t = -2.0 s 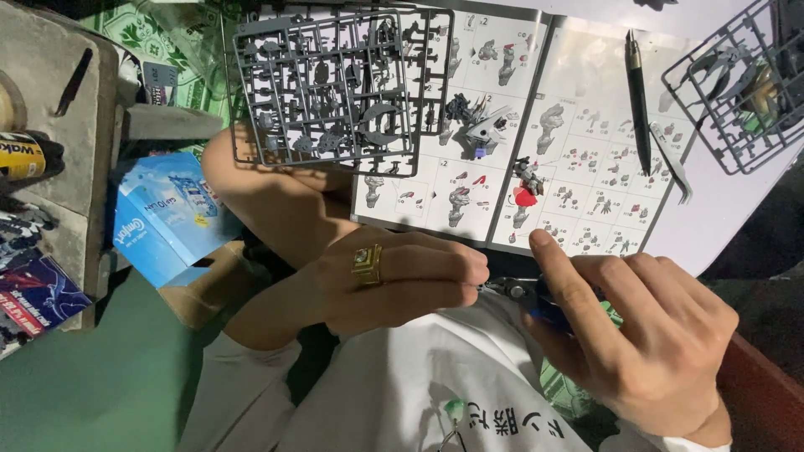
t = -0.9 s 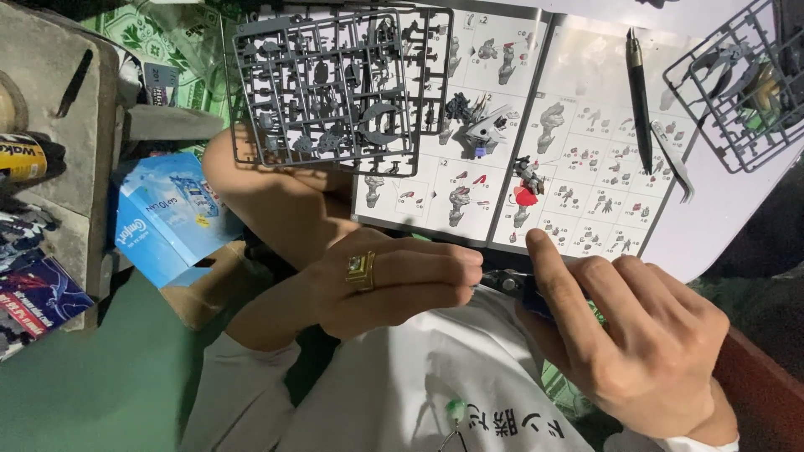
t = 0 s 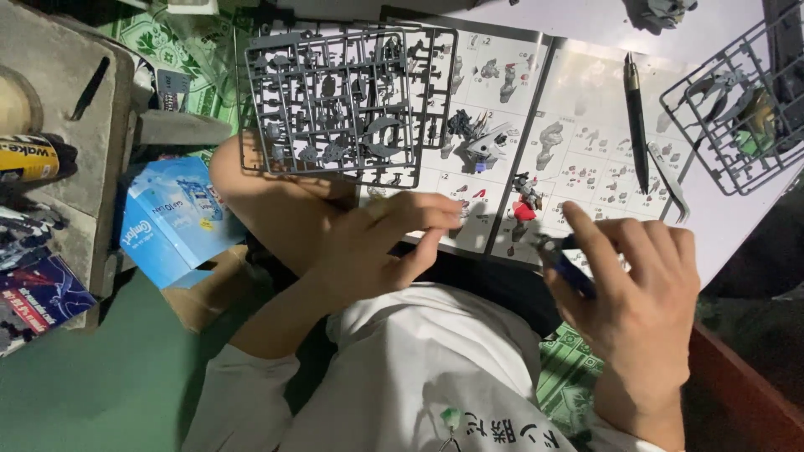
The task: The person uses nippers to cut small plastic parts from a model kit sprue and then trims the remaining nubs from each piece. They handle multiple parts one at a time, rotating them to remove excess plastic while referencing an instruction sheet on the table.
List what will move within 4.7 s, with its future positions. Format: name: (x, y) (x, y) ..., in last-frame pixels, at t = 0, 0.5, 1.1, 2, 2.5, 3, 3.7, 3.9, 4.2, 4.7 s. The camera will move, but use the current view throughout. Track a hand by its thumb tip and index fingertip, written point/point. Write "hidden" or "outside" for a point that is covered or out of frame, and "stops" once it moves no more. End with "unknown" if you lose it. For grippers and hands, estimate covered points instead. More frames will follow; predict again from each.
blue-handled nippers: (560, 257) (536, 256) (600, 227) (585, 225) (498, 261) (484, 261) (489, 264) stops
small dark gray round model part: (454, 231) hidden hidden (575, 72) stops
small dark gray detailed model part: (460, 122) (460, 122) (456, 122) (449, 121) (444, 193) (445, 216) (442, 230) (446, 234) (452, 234) (456, 234)
left hand: (431, 222)/(454, 227) (501, 238)/(485, 248) (513, 94)/(519, 92) (454, 126)/(455, 109) (434, 210)/(440, 194) (439, 231)/(450, 216) (441, 238)/(458, 240) (444, 237)/(457, 243) (451, 229)/(457, 241) (455, 229)/(456, 242)
right hand: (552, 252)/(576, 204) (515, 247)/(536, 199) (587, 230)/(611, 182) (568, 228)/(588, 183) (475, 265)/(471, 216) (460, 259)/(459, 245) (466, 265)/(461, 231) (469, 271)/(462, 249) (476, 272)/(467, 255) (476, 269)/(470, 260)

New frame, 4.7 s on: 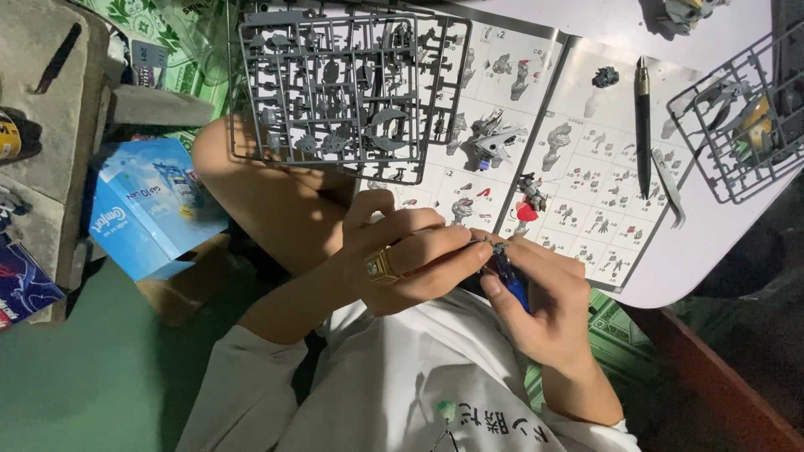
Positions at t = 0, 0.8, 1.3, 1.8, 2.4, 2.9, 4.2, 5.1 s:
blue-handled nippers: (506, 270) (510, 285) (512, 286) (509, 284) (532, 277) (539, 270) (535, 293) (529, 283)
small dark gray detailed model part: (485, 242) (476, 256) (478, 261) (477, 260) (473, 252) (478, 261) (498, 284) (487, 267)
left hand: (481, 235)/(486, 251) (489, 267)/(489, 239) (493, 270)/(490, 239) (486, 269)/(489, 240) (485, 280)/(492, 234) (473, 264)/(501, 229) (498, 310)/(516, 247) (486, 289)/(502, 228)
right hand: (492, 275)/(485, 264) (488, 287)/(487, 255) (493, 292)/(502, 261) (486, 282)/(489, 267) (507, 271)/(508, 240) (519, 278)/(541, 217) (515, 290)/(526, 242) (506, 287)/(514, 239)

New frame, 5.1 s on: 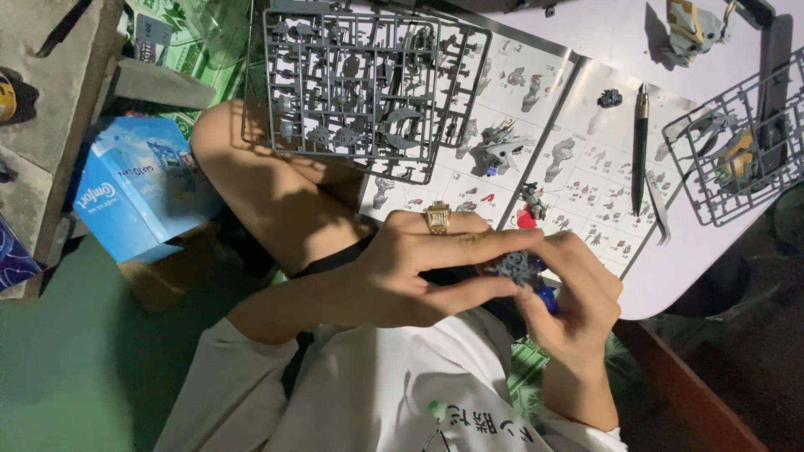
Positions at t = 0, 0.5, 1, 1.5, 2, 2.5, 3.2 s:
blue-handled nippers: (541, 286) (552, 275) (537, 288) (529, 289) (525, 283) (527, 286) (525, 294)
small dark gray detailed model part: (513, 266) (503, 267) (514, 284) (515, 288) (516, 283) (517, 278) (516, 289)
left hand: (508, 287)/(531, 229) (491, 280)/(521, 251) (493, 298)/(533, 266) (477, 287)/(531, 268) (447, 281)/(542, 251) (509, 292)/(541, 270) (478, 301)/(535, 276)
right hand: (519, 288)/(528, 244) (522, 275)/(551, 235) (532, 276)/(549, 283) (545, 264)/(552, 285) (551, 258)/(548, 278) (548, 252)/(561, 296) (551, 259)/(552, 296)

